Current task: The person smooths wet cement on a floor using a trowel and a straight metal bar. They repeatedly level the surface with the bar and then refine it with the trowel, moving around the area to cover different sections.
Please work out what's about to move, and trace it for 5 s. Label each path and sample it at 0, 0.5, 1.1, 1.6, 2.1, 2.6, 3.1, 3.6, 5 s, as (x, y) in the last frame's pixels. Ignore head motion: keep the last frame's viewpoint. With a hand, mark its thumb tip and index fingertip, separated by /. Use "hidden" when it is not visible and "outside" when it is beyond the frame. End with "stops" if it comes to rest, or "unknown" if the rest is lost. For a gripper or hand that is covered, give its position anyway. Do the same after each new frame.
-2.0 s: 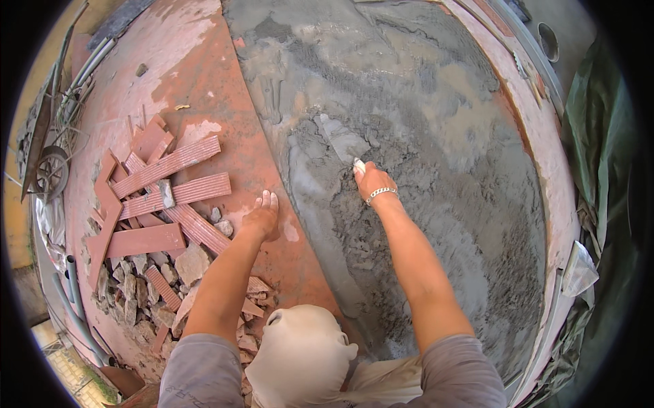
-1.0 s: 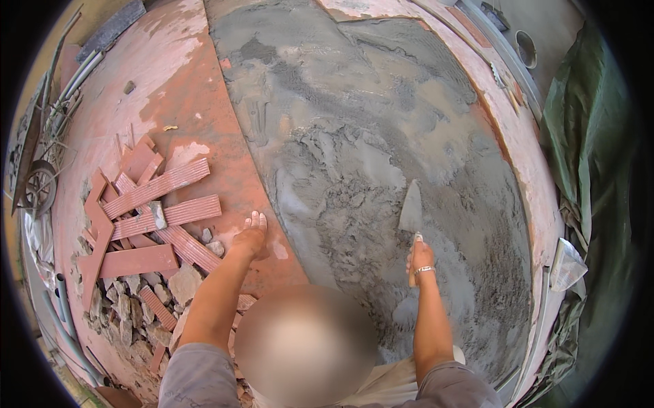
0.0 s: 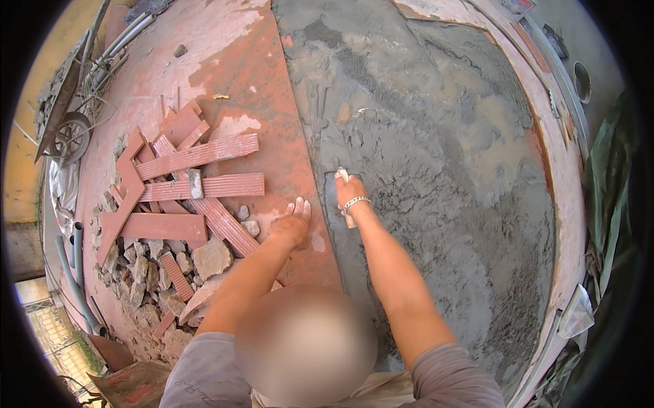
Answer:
pointed metal trowel with wooden handle: (338, 170) (335, 175) (330, 174) (346, 241) (364, 304) (386, 352) (384, 340) (381, 363) (375, 387)
left hand: (301, 236)/(304, 202) (299, 230)/(305, 203) (301, 238)/(303, 201) (295, 231)/(303, 199) (297, 231)/(299, 194) (290, 222)/(295, 188) (280, 248)/(284, 217) (230, 280)/(236, 254) (262, 272)/(272, 244)
right hand: (337, 174)/(343, 185) (334, 183)/(345, 188) (332, 190)/(342, 194) (351, 268)/(360, 269) (375, 328)/(383, 326) (404, 366)/(410, 364) (393, 359)/(396, 360) (387, 381)/(391, 380) (379, 407)/(383, 401)

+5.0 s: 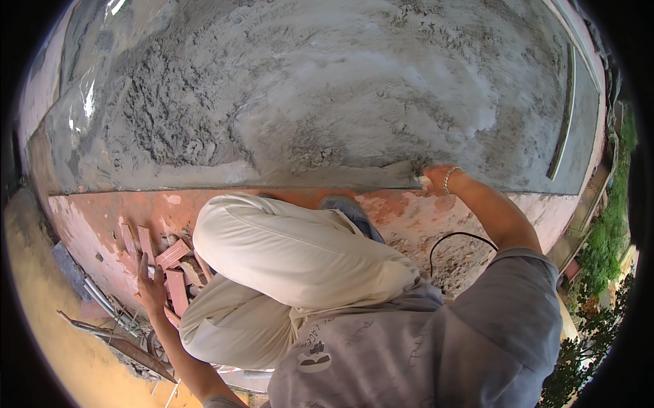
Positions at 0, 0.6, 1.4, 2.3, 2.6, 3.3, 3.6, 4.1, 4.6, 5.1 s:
pointed metal trowel with wooden handle: (399, 176) (318, 173) (423, 170) (313, 144) (391, 76) (242, 48) (257, 7) (182, 151) (164, 85) (186, 34)
left hand: (156, 268)/(144, 254) (160, 258)/(149, 245) (140, 227)/(130, 212) (142, 295)/(115, 264) (148, 300)/(117, 271) (175, 320)/(140, 284) (175, 326)/(139, 292) (176, 332)/(140, 299) (181, 339)/(148, 303) (181, 346)/(151, 310)
right hand: (430, 190)/(431, 176) (348, 200)/(356, 190) (423, 203)/(431, 196) (341, 164)/(351, 155) (392, 112)/(406, 112) (262, 51)/(273, 38) (264, 24)/(278, 29) (200, 146)/(205, 130) (183, 81)/(192, 65) (195, 43)/(207, 52)

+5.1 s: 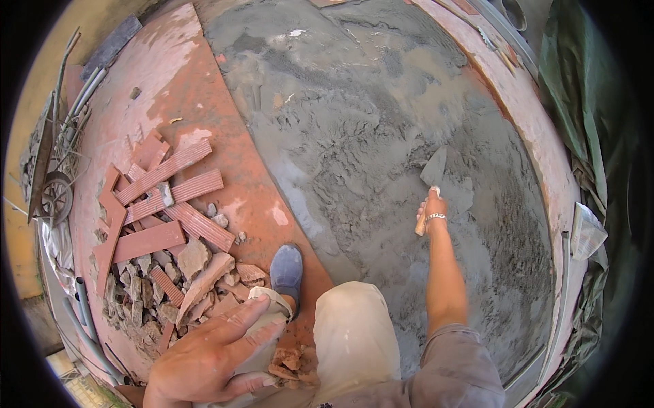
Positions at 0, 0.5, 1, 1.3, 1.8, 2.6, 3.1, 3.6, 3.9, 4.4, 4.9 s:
pointed metal trowel with wooden handle: (434, 172) (332, 149) (295, 169) (351, 142) (426, 162) (385, 203) (369, 237) (439, 248) (468, 284) (476, 268) (494, 270)
left hand: (274, 384)/(280, 324) (260, 382)/(274, 320) (263, 383)/(272, 324) (261, 382)/(270, 321) (249, 387)/(252, 328) (269, 378)/(268, 311) (272, 385)/(275, 319) (289, 361)/(303, 293) (306, 338)/(327, 271) (327, 310)/(341, 253) (329, 311)/(348, 250)
right hand: (430, 185)/(425, 197) (327, 157)/(327, 169) (304, 182)/(316, 178) (360, 164)/(372, 164) (423, 178)/(429, 186) (388, 228)/(398, 231) (366, 255)/(370, 261) (429, 271)/(433, 276) (457, 301)/(459, 306) (460, 286)/(465, 290) (461, 284)/(466, 288)

